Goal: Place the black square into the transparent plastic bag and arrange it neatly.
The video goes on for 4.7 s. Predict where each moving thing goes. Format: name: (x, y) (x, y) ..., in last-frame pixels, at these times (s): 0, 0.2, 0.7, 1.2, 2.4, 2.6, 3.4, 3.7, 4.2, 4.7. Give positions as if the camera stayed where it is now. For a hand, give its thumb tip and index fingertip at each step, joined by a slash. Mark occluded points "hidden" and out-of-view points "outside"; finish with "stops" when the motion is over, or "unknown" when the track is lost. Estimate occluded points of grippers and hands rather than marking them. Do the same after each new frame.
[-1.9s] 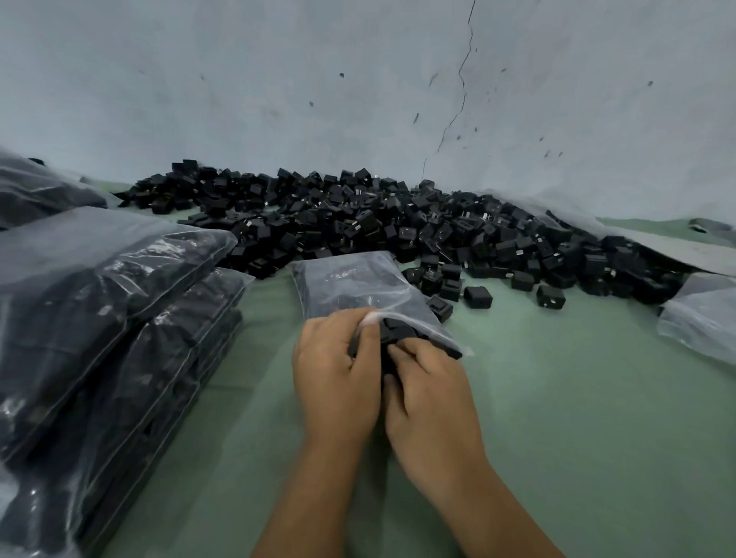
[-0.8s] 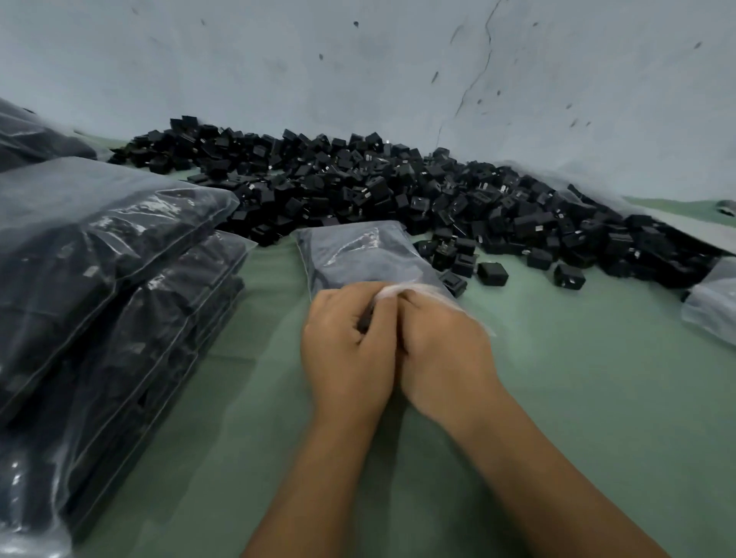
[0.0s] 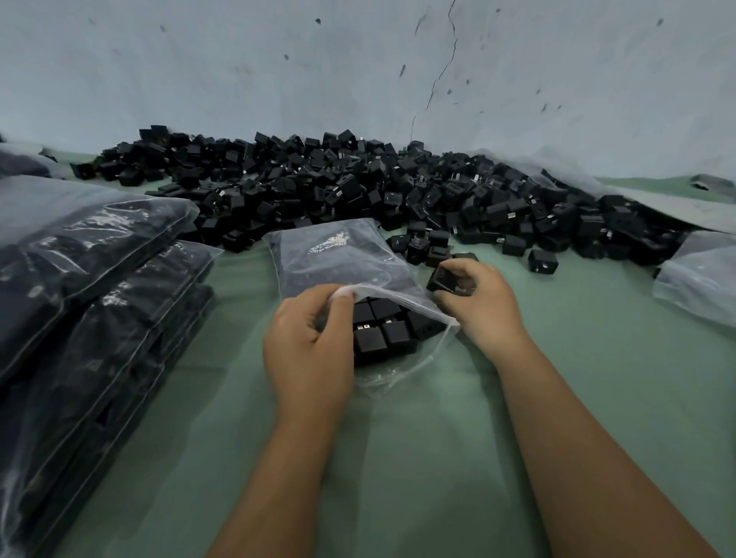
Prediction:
transparent zip bag of black adapters: (347, 292) (352, 292) (346, 281) (344, 280) (335, 270) (337, 276) (349, 288) (352, 293) (347, 278) (345, 282)
black square plug adapter: (444, 281) (471, 271) (366, 325) (375, 337) hidden hidden hidden hidden hidden hidden
black square plug adapter: (465, 259) (465, 259) (465, 259) (465, 259) (465, 259) (465, 259) (479, 282) (490, 290) (375, 331) (368, 349)
left hand: (340, 287)/(358, 295) (342, 289)/(359, 298) (341, 292)/(363, 294) (341, 291)/(363, 296) (336, 285)/(358, 283) (329, 285)/(351, 283) (338, 289)/(354, 285) (335, 288)/(354, 286) (330, 286)/(346, 282) (328, 293)/(345, 291)
right hand: (434, 290)/(436, 264) (465, 270)/(479, 254) (358, 345)/(365, 314) (365, 341)/(362, 332) unknown

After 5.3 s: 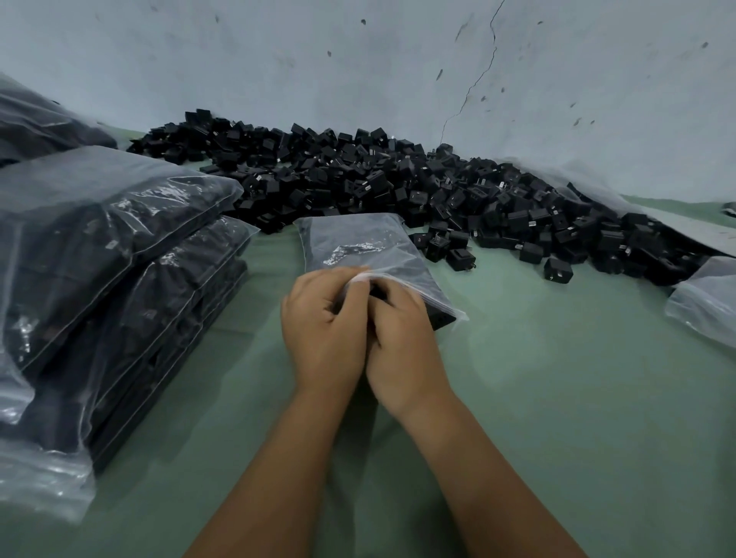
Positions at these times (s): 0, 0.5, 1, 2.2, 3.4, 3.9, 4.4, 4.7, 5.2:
transparent zip bag of black adapters: (370, 265) (364, 280) (364, 278) (373, 279) (376, 269) (375, 274) (372, 272) (374, 273) (371, 278)
black square plug adapter: hidden hidden hidden hidden (413, 316) (382, 336) (386, 332) (374, 312) hidden
small bunch of black plug adapters: hidden (447, 251) (447, 251) (456, 245) (491, 289) stops
left hand: (359, 274)/(380, 269) (263, 253)/(283, 230) (281, 251)/(299, 248) (320, 291)/(346, 267) (378, 303)/(372, 265) (368, 302)/(376, 274) (363, 288)/(367, 276) (363, 287)/(363, 270) (257, 249)/(294, 228)
right hand: (359, 315)/(342, 295) (366, 325)/(368, 350) (323, 302)/(310, 275) (455, 247)/(471, 210) (401, 298)/(408, 280) (384, 301)/(401, 322) (382, 324)/(370, 310) (365, 345)/(353, 329) (363, 328)/(364, 325)

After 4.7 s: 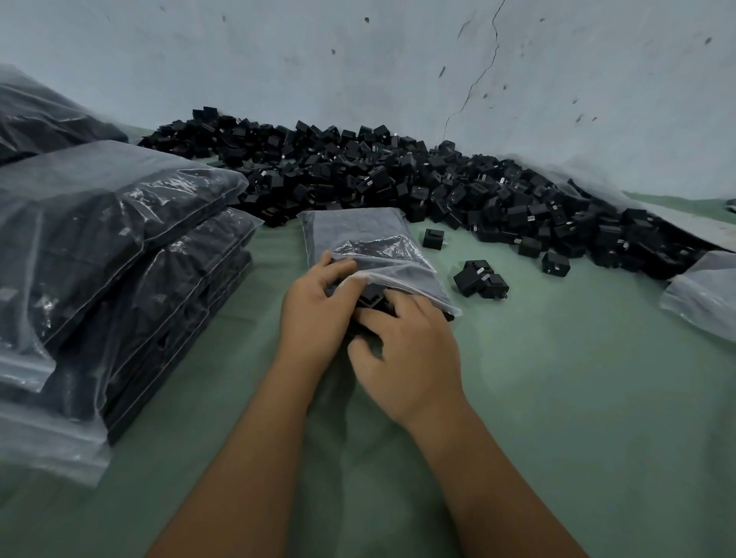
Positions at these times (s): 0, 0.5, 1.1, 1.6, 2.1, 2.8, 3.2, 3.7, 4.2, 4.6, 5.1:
black square plug adapter: (467, 281) (467, 281) (467, 281) (467, 281) (467, 281) (467, 281) (467, 281) (467, 281) (469, 290) (436, 285) (385, 298)
left hand: (362, 276)/(363, 261) (261, 238)/(296, 219) (279, 239)/(306, 236) (284, 241)/(311, 238) (288, 243)/(317, 244) (336, 266)/(355, 253) (342, 277)/(350, 259) (365, 289)/(375, 278) (404, 336)/(390, 296) (377, 288)/(384, 280) (363, 266)/(365, 267)
right hand: (363, 330)/(353, 316) (362, 315)/(363, 313) (354, 291)/(352, 269) (356, 292)/(348, 274) (367, 294)/(357, 297) (344, 292)/(344, 269) (362, 314)/(372, 334) (469, 292)/(496, 239) (461, 297)/(467, 276) (424, 289)/(424, 259) (374, 316)/(390, 275)

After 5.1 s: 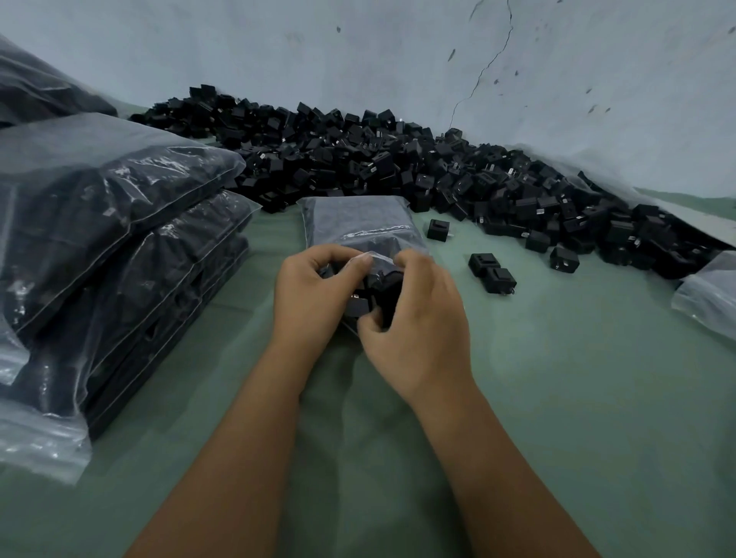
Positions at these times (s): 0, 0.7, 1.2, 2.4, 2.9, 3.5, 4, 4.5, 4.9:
transparent zip bag of black adapters: (363, 244) (363, 244) (371, 239) (374, 247) (371, 264) (364, 272) stops
black square plug adapter: (389, 291) (375, 296) (387, 280) hidden hidden hidden hidden hidden hidden
left hand: (366, 256)/(368, 257) (365, 251)/(366, 253) (370, 250)/(373, 246) (375, 278)/(382, 281) (291, 339)/(344, 312) (285, 344)/(320, 327) (269, 334)/(283, 320) (268, 328)/(274, 322) (273, 333)/(275, 326)
right hand: (377, 310)/(394, 267) (390, 303)/(389, 297) (375, 300)/(368, 282) (366, 307)/(356, 292) (461, 341)/(446, 303) (448, 329)/(448, 326) (455, 333)/(460, 334) (445, 333)/(449, 335) (433, 336)/(436, 338)

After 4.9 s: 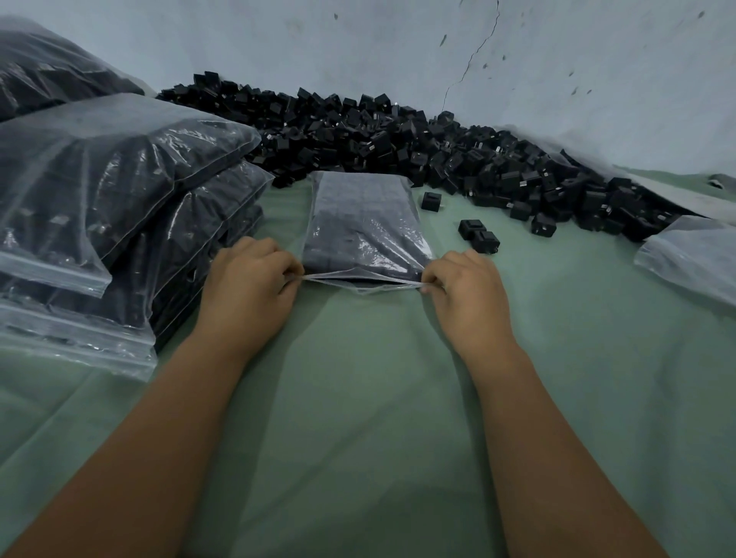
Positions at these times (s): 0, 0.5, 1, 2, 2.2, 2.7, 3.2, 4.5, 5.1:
transparent zip bag of black adapters: (365, 230) (364, 230) (363, 229) (365, 231) (366, 230) (367, 231) (369, 231) (379, 231) (384, 228)
left hand: (291, 281)/(292, 275) (300, 278)/(299, 279) (302, 279)/(300, 275) (315, 284)/(312, 281) (317, 286)/(317, 283) (320, 287)/(318, 282) (325, 286)/(321, 280) (337, 294)/(334, 290) (347, 288)/(344, 282)
right hand: (426, 283)/(429, 285) (427, 280)/(415, 281) (418, 279)/(417, 282) (413, 281)/(404, 282) (409, 285)/(398, 288) (410, 282)/(396, 281) (405, 285)/(394, 289) (374, 287)/(377, 287) (364, 276)/(366, 284)

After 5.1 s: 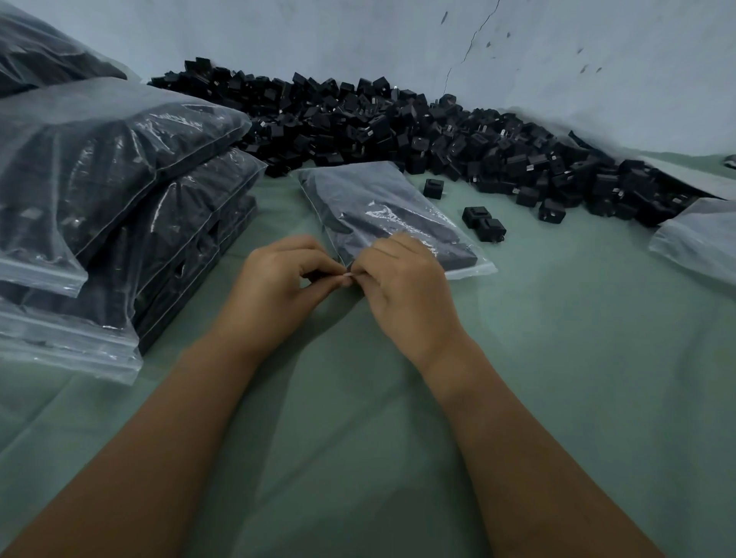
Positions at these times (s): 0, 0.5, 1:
transparent zip bag of black adapters: (383, 216) (383, 216) (368, 214)
left hand: (345, 281)/(342, 275) (347, 276)/(345, 272) (316, 245)/(312, 255)
right hand: (362, 269)/(365, 277) (364, 267)/(364, 274) (448, 237)/(449, 219)

